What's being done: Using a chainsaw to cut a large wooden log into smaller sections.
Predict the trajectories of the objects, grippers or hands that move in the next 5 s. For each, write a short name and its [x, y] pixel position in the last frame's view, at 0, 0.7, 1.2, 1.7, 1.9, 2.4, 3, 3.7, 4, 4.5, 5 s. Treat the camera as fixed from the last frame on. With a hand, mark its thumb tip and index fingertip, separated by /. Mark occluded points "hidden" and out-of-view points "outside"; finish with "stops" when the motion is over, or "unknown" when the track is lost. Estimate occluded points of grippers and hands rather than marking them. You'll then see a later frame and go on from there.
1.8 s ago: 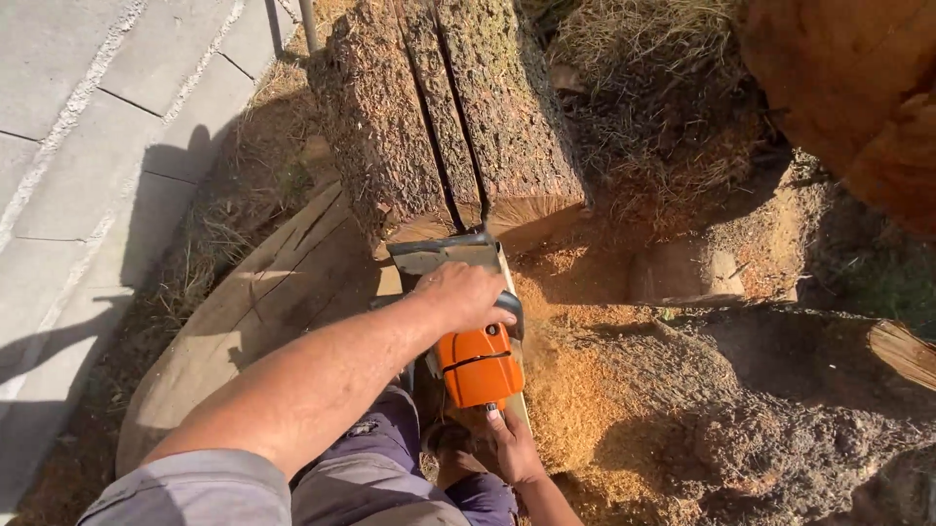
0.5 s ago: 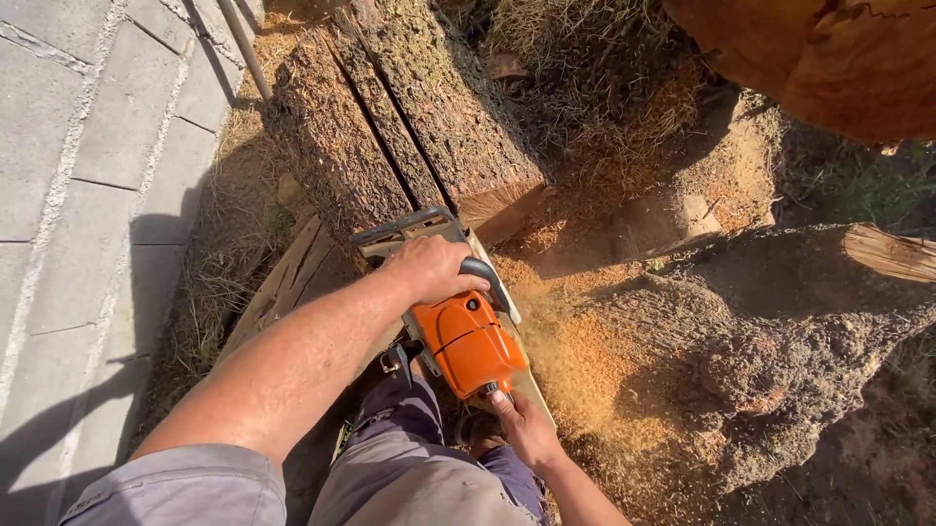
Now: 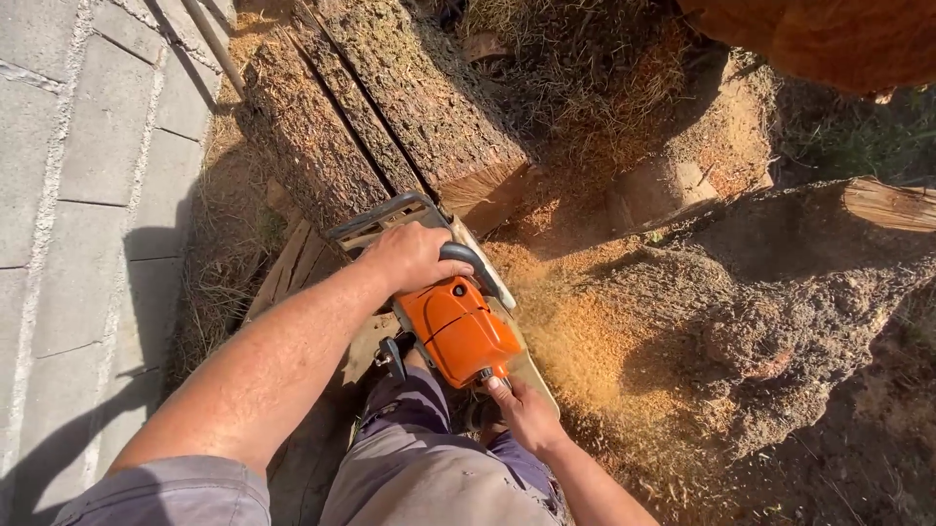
orange chainsaw: [446, 310] [476, 322] [489, 338] [519, 403] [532, 426] [546, 455] [557, 469] [558, 474] [565, 488] [567, 498] [567, 499]
left hand: [472, 271]/[457, 258] [493, 298]/[463, 287] [510, 320]/[480, 308] [551, 389]/[533, 372] [565, 419]/[543, 402] [588, 449]/[563, 427] [601, 473]/[572, 453] [599, 471]/[576, 450] [609, 487]/[585, 462] [615, 499]/[590, 473] [618, 503]/[589, 476]
right hand: [490, 378]/[502, 368] [511, 375]/[512, 370] [517, 382]/[518, 383] [551, 450]/[543, 445] [566, 472]/[556, 474] [584, 507]/[575, 492] [594, 525]/[584, 510] outside/[591, 508] outside/[597, 518] outside/[598, 523] outside/[596, 525]

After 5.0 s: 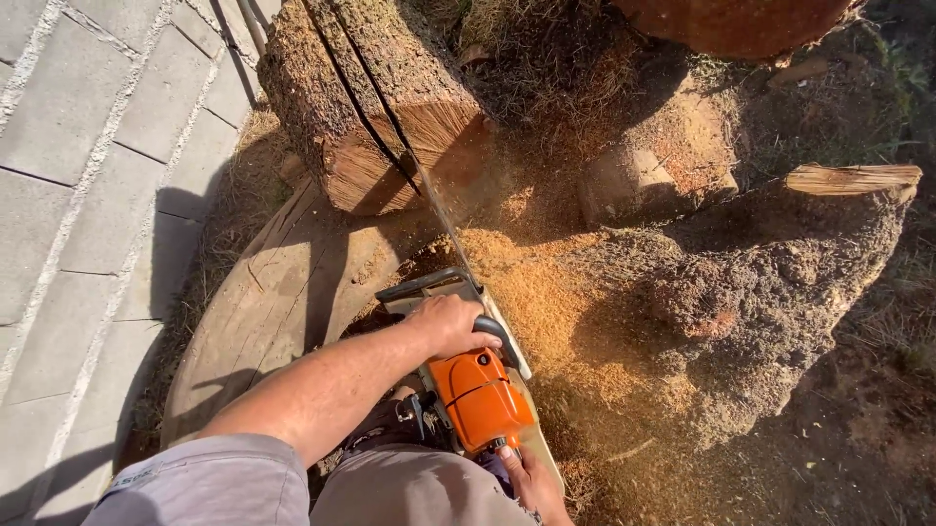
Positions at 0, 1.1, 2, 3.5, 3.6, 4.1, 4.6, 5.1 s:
orange chainsaw: [469, 374] [417, 254] [393, 193] [465, 308] [467, 310] [473, 321] [480, 342] [484, 349]
left hand: [499, 347]/[482, 335] [444, 220]/[426, 214] [415, 164]/[389, 159] [493, 284]/[466, 272] [494, 285]/[467, 274] [498, 300]/[475, 287] [509, 319]/[487, 307] [513, 327]/[492, 313]
right hand: [504, 447]/[510, 437] [448, 317]/[461, 321] [423, 257]/[429, 290] [500, 368]/[500, 379] [500, 370]/[500, 380] [508, 383]/[507, 393] [513, 403]/[518, 401] [516, 411]/[523, 403]

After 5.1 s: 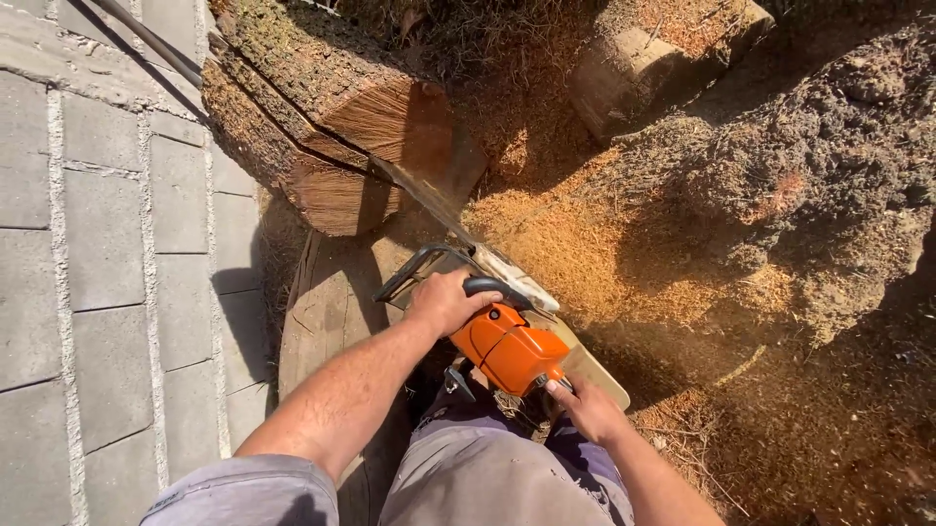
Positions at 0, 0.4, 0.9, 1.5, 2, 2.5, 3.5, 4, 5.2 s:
orange chainsaw: [491, 327] [486, 327] [440, 294] [372, 245] [333, 210] [340, 210] [336, 203] [340, 203] [407, 269]
left hand: [501, 297]/[481, 288] [497, 297]/[477, 288] [446, 259]/[430, 253] [373, 203]/[365, 201] [343, 174]/[330, 180] [346, 178]/[333, 186] [346, 170]/[329, 176] [351, 169]/[331, 176] [413, 231]/[393, 234]
right hand: [550, 380]/[566, 365] [545, 380]/[563, 368] [499, 351]/[520, 339] [423, 299]/[457, 300] [382, 261]/[411, 288] [380, 264]/[410, 290] [383, 257]/[412, 288] [384, 255]/[412, 282] [457, 322]/[481, 345]

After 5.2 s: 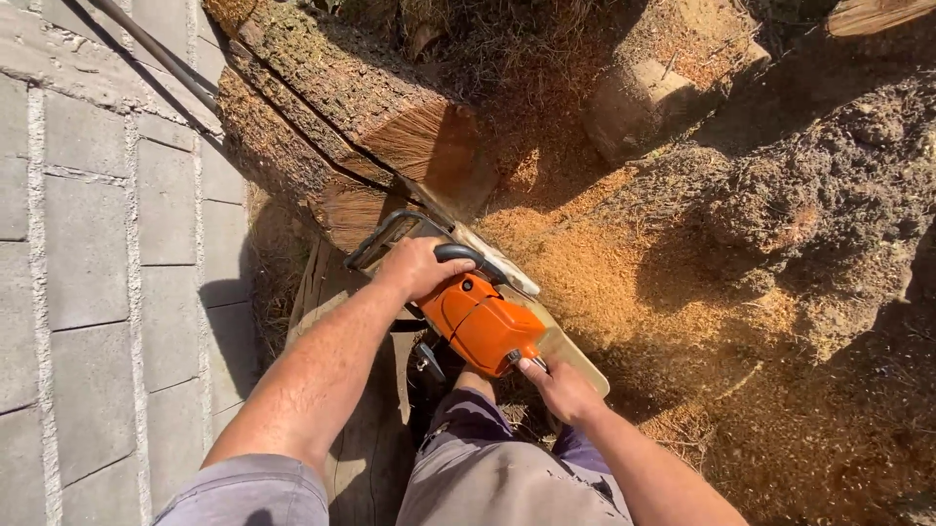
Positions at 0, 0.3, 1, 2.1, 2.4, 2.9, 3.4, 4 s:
orange chainsaw: [462, 300] [421, 260] [413, 233] [433, 249] [428, 246] [434, 252] [417, 245] [407, 240]
left hand: [475, 263]/[447, 264] [435, 226]/[411, 228] [425, 201]/[400, 207] [437, 217]/[419, 217] [433, 215]/[413, 216] [431, 221]/[415, 223] [416, 210]/[400, 210] [414, 209]/[398, 208]
right hand: [516, 354]/[532, 374] [476, 313]/[491, 337] [463, 278]/[478, 295] [475, 309]/[485, 304] [475, 309]/[482, 306] [470, 310]/[482, 292] [466, 301]/[473, 292] [450, 303]/[466, 303]

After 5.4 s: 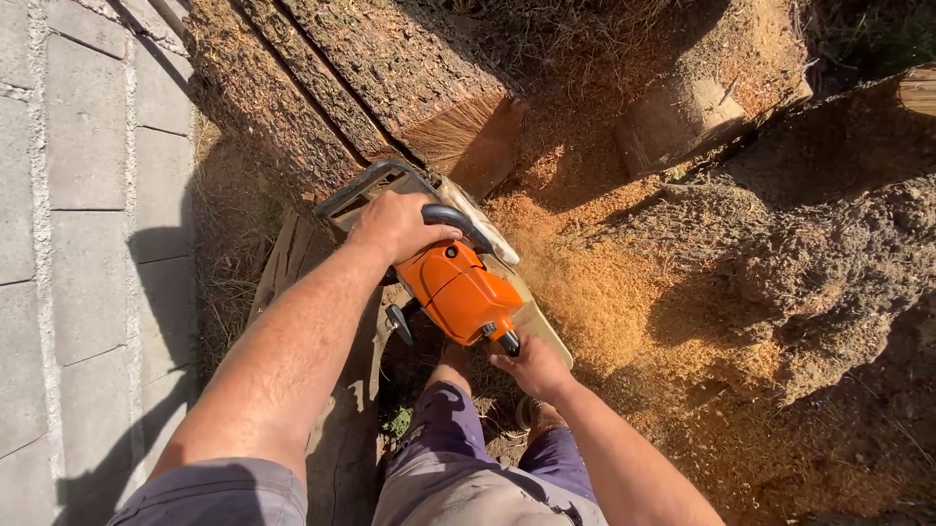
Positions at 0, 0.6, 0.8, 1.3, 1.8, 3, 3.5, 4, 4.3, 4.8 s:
orange chainsaw: [440, 269] [441, 270] [441, 271] [460, 274] [469, 277] [472, 286] [467, 285] [447, 278] stops
left hand: [461, 239]/[432, 229] [461, 239]/[431, 228] [462, 238]/[432, 225] [482, 246]/[450, 233] [492, 256]/[455, 243] [493, 262]/[460, 246] [485, 260]/[459, 247] [465, 253]/[442, 239] [460, 249]/[438, 234] [461, 249]/[439, 232]
right hand: [490, 358]/[506, 360] [490, 365]/[505, 364] [489, 363]/[503, 362] [504, 354]/[517, 351] [508, 347]/[516, 338] [504, 343]/[504, 335] [504, 356]/[505, 342] [489, 360]/[490, 349] [503, 360]/[510, 339] [496, 368]/[504, 342]

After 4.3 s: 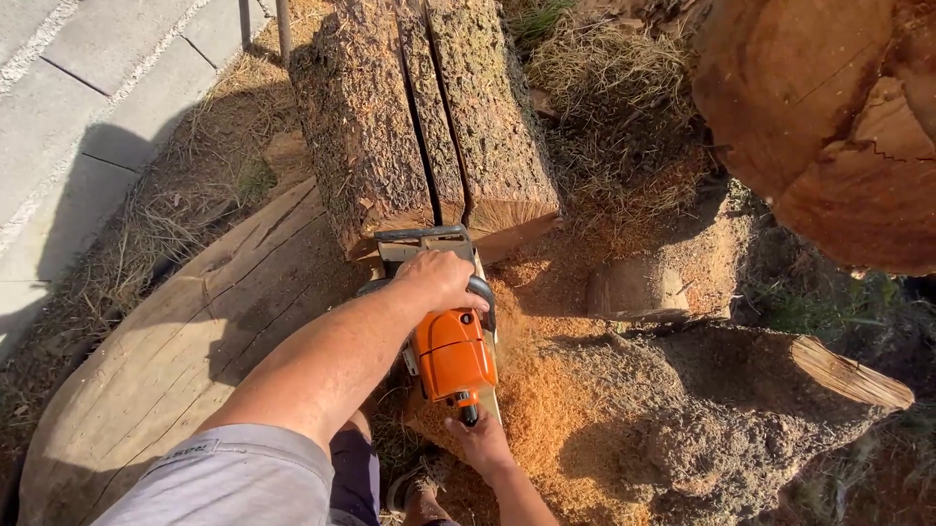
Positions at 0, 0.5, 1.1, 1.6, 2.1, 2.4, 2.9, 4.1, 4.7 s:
orange chainsaw: [449, 330] [449, 334] [446, 333] [446, 331] [446, 333] [448, 331] [460, 338] [463, 347] [468, 340]
left hand: [486, 317]/[466, 295] [486, 318]/[467, 293] [486, 315]/[466, 290] [485, 312]/[464, 290] [485, 311]/[464, 288] [485, 312]/[467, 290] [492, 323]/[470, 304] [505, 333]/[479, 315] [504, 324]/[481, 308]
right hand: [456, 433]/[465, 415] [451, 438]/[462, 416] [444, 431]/[450, 406] [445, 431]/[450, 406] [445, 432]/[450, 409] [446, 429]/[459, 399] [461, 414]/[471, 421] [458, 419]/[467, 418] [466, 423]/[472, 420]

